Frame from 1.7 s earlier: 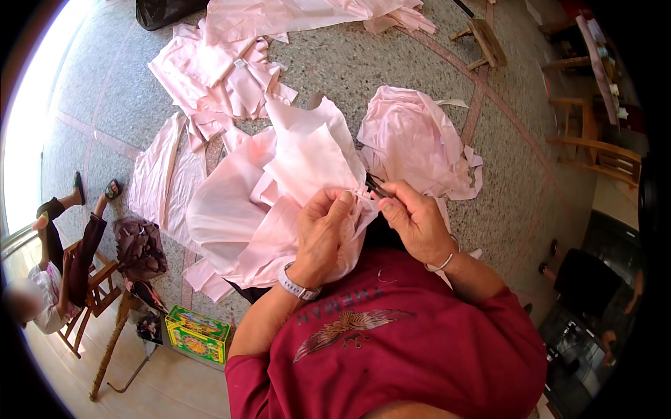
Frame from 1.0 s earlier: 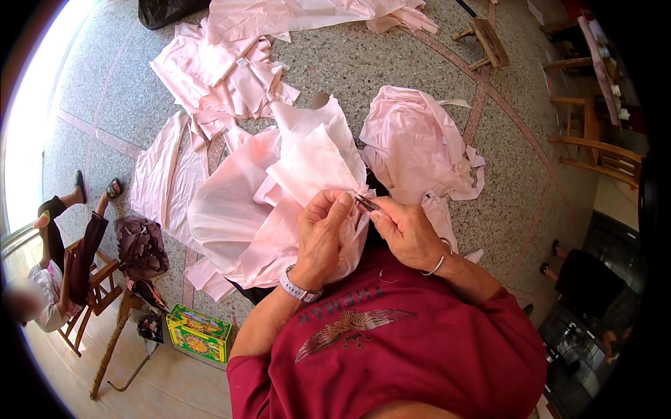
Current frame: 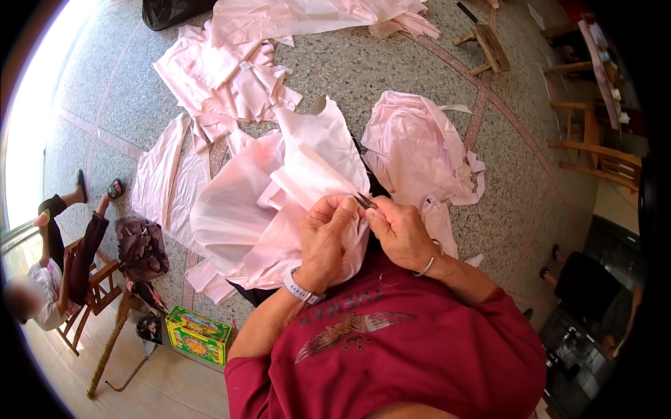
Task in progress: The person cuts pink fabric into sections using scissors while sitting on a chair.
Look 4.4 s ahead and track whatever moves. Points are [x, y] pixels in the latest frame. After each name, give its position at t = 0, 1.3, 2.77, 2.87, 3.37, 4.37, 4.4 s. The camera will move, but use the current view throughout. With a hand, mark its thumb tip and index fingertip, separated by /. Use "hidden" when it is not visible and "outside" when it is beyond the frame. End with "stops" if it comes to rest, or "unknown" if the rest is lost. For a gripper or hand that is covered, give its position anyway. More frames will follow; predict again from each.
pink fabric garment piece: [287, 196] [299, 183] [295, 180] [286, 185] [293, 185] [286, 182] [284, 181]
small black thread snips: [366, 202] [405, 172] [351, 207] [359, 199] [385, 180] [384, 174] [383, 174]
left hand: [348, 201]/[355, 203] [313, 195]/[315, 196] [345, 192]/[339, 180] [350, 191]/[330, 148] [232, 166]/[221, 148] [272, 244]/[272, 240] [272, 245]/[271, 240]
right hand: [370, 212]/[370, 210] [393, 180]/[397, 178] [336, 216]/[342, 208] [345, 208]/[351, 201] [368, 193]/[373, 191] [368, 186]/[371, 179] [369, 185]/[372, 177]

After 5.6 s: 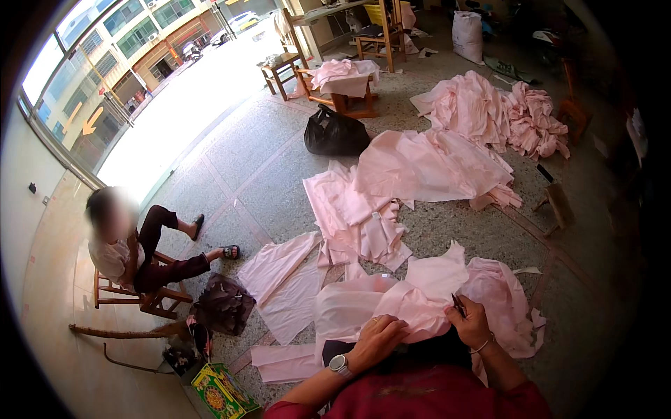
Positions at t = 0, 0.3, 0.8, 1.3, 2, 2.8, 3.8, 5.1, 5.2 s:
pink fabric garment piece: [393, 300] [397, 299] [407, 295] [390, 304] [390, 304] [373, 303] [377, 307] [361, 318] [361, 321]
small black thread snips: [458, 305] [456, 301] [459, 300] [458, 301] [461, 300] [393, 327] [377, 331] [397, 326] [410, 322]
left hand: [405, 334]/[404, 327] [403, 327]/[403, 323] [403, 327]/[402, 321] [402, 328]/[399, 325] [393, 336]/[395, 331] [383, 336]/[385, 333] [360, 342]/[359, 345] [343, 353]/[346, 354] [348, 352]/[349, 351]
right hand: [447, 311]/[449, 308] [448, 304]/[450, 304] [450, 306]/[452, 304] [451, 304]/[453, 303] [453, 304]/[455, 308] [394, 338]/[389, 328] [374, 346]/[368, 336] [395, 339]/[394, 336] [403, 335]/[402, 331]

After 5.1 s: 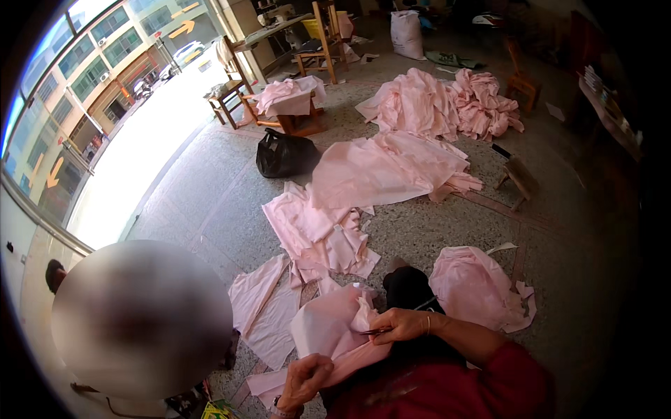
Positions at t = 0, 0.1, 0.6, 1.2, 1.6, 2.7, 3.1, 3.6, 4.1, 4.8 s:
pink fabric garment piece: [338, 330] [339, 333] [337, 336] [338, 329] [362, 332] [397, 310] [395, 307] stops
small black thread snips: [375, 331] [388, 326] [395, 315] [385, 318] [387, 307] [458, 291] [415, 329] [412, 333] [412, 332] [409, 339]
left hand: [327, 366]/[330, 367] [331, 364]/[333, 363] [336, 359]/[332, 357] [324, 358]/[322, 358] [313, 353]/[311, 357] [400, 325]/[400, 328] [396, 325]/[400, 328] [394, 328]/[399, 331] [394, 329]/[399, 331] [400, 335]/[403, 338]
right hand: [376, 344]/[375, 341] [383, 339]/[382, 336] [389, 325]/[389, 318] [385, 326]/[384, 318] [390, 319]/[389, 308] [456, 297]/[458, 294] [423, 331]/[417, 333] [419, 336]/[414, 339] [418, 335]/[414, 339] [413, 340]/[412, 351]

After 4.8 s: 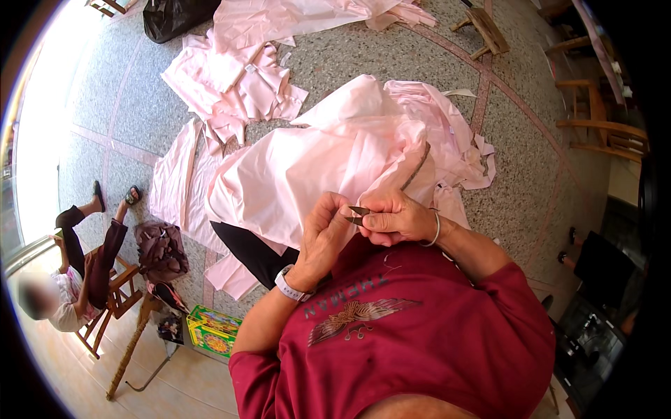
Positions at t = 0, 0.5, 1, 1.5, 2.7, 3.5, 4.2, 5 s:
pink fabric garment piece: [323, 166] [329, 165] [329, 165] [333, 164] [314, 169] [331, 161] [333, 162] [347, 165]
small black thread snips: [360, 216] [368, 224] [389, 237] [410, 149] [420, 141] [413, 150] [407, 159] [409, 134]
left hand: [346, 207]/[351, 211] [348, 209]/[349, 217] [352, 206]/[351, 213] [325, 201]/[325, 209] [339, 209]/[333, 209] [323, 219]/[318, 216] [314, 213]/[306, 202] [360, 186]/[363, 185]
right hand: [365, 218]/[367, 232] [373, 234]/[373, 242] [391, 252]/[387, 252] [407, 163]/[397, 143] [413, 159]/[418, 154] [408, 165]/[408, 157] [402, 174]/[399, 162] [407, 144]/[408, 138]

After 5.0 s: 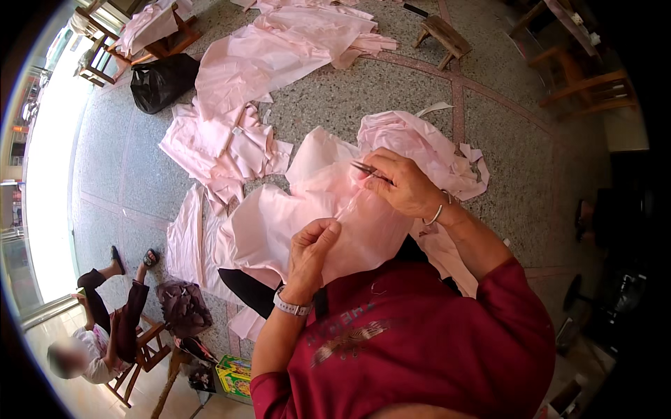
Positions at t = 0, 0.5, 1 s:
pink fabric garment piece: [320, 212] [307, 210] [304, 213]
small black thread snips: [368, 171] [351, 226] [353, 227]
right hand: [367, 181]/[368, 174] [357, 233]/[353, 233] [358, 234]/[351, 233]

